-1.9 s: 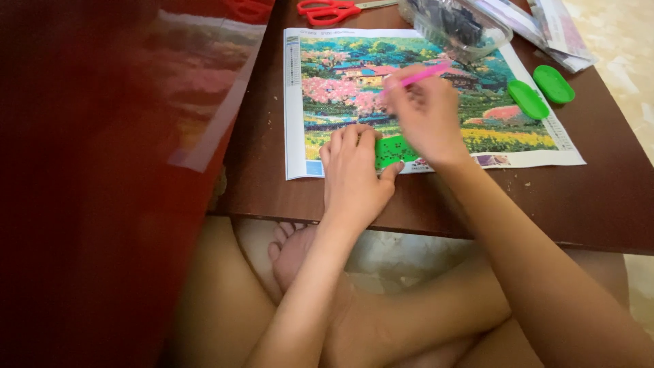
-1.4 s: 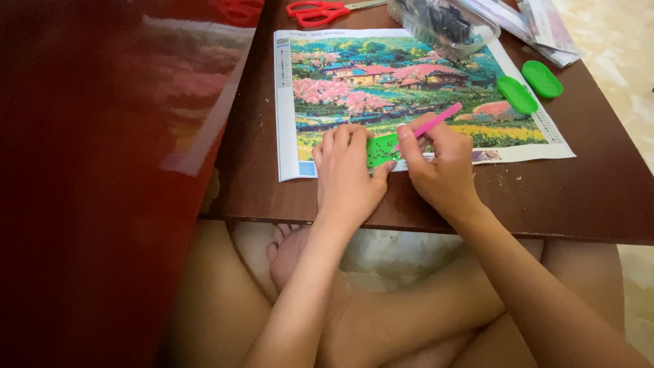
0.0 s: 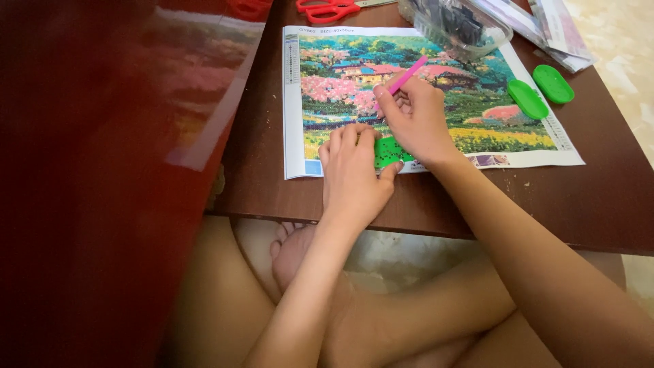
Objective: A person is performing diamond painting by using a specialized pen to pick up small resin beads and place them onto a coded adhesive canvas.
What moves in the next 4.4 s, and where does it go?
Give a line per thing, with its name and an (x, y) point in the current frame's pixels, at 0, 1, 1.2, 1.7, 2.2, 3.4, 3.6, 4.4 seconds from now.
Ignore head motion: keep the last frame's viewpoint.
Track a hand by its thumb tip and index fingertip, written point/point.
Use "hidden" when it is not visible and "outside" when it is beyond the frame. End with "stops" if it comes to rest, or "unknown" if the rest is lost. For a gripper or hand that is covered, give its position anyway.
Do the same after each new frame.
pink diamond painting pen: (400, 83) (431, 132) (426, 133) (427, 133) (426, 90) (389, 89) (419, 81) (390, 122)
right hand: (379, 87)/(379, 98) (402, 132)/(400, 139) (400, 134)/(398, 146) (399, 134)/(398, 142) (400, 90)/(394, 98) (372, 95)/(373, 102) (403, 77)/(387, 76) (374, 115)/(362, 110)

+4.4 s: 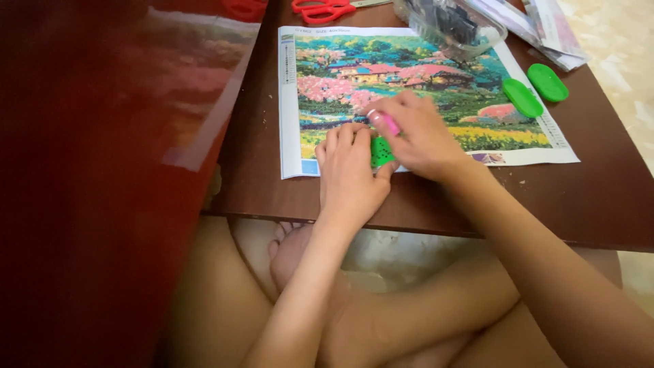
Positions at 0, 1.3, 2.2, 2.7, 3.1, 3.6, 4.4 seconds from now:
pink diamond painting pen: (387, 122) (438, 129) (391, 70) (380, 76) (378, 77) (439, 114) (436, 123)
right hand: (371, 115)/(360, 110) (408, 126)/(408, 138) (367, 68)/(363, 90) (358, 76)/(358, 94) (354, 82)/(355, 92) (408, 109)/(405, 125) (405, 119)/(405, 135)

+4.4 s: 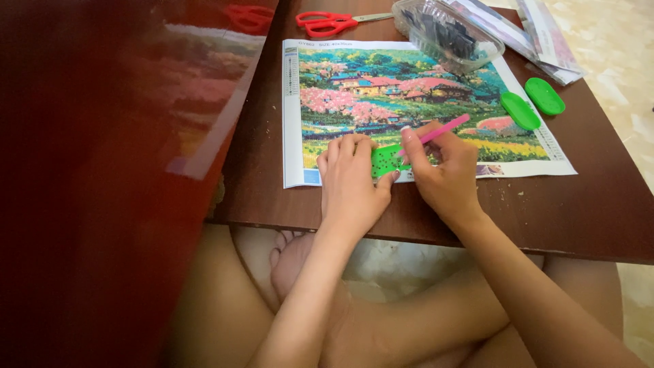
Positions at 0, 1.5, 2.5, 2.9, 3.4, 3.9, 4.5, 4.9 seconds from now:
pink diamond painting pen: (434, 134) (369, 86) (379, 87) (433, 132) (420, 142) (416, 142) (450, 133) (455, 135)
right hand: (405, 130)/(404, 146) (351, 92)/(355, 104) (355, 91)/(355, 100) (405, 127)/(402, 142) (395, 140)/(394, 151) (389, 145)/(390, 153) (423, 126)/(415, 141) (426, 127)/(418, 139)

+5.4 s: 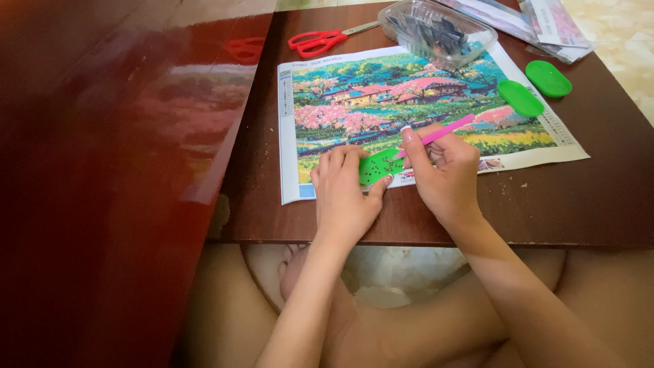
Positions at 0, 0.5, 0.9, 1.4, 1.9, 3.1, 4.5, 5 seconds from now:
pink diamond painting pen: (434, 137) (435, 136) (436, 136) (434, 132) (377, 100) (380, 94) (405, 132) (388, 136)
right hand: (406, 131)/(401, 145) (406, 130)/(402, 146) (406, 131)/(401, 146) (406, 128)/(403, 145) (354, 103)/(354, 115) (359, 98)/(354, 111) (379, 135)/(374, 144) (365, 141)/(368, 157)

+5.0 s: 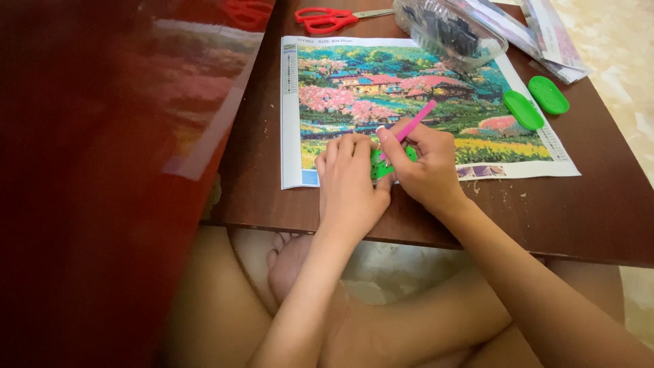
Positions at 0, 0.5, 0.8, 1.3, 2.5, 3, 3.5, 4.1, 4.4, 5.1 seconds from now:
pink diamond painting pen: (408, 129) (412, 128) (417, 89) (383, 87) (379, 88) (379, 88) (425, 127) (441, 134) (435, 134) (407, 88)
right hand: (383, 131)/(383, 149) (384, 127)/(383, 145) (389, 88)/(385, 110) (359, 88)/(360, 103) (353, 90)/(355, 106) (355, 91)/(354, 103) (393, 124)/(391, 140) (414, 130)/(412, 145) (410, 132)/(409, 148) (381, 87)/(380, 105)

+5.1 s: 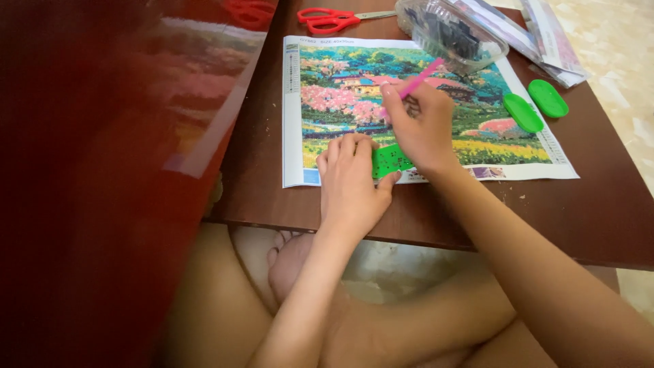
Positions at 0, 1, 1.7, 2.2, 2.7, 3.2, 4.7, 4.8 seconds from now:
pink diamond painting pen: (411, 88) (383, 89) (454, 120) (491, 133) stops
left hand: (394, 179)/(375, 155) (392, 179)/(373, 156) (394, 180)/(376, 155) (372, 136)/(345, 111) (365, 112)/(321, 80) (364, 110)/(321, 79) stops
right hand: (385, 87)/(384, 105) (361, 91)/(363, 105) (427, 111)/(417, 115) (466, 120)/(454, 129) stops

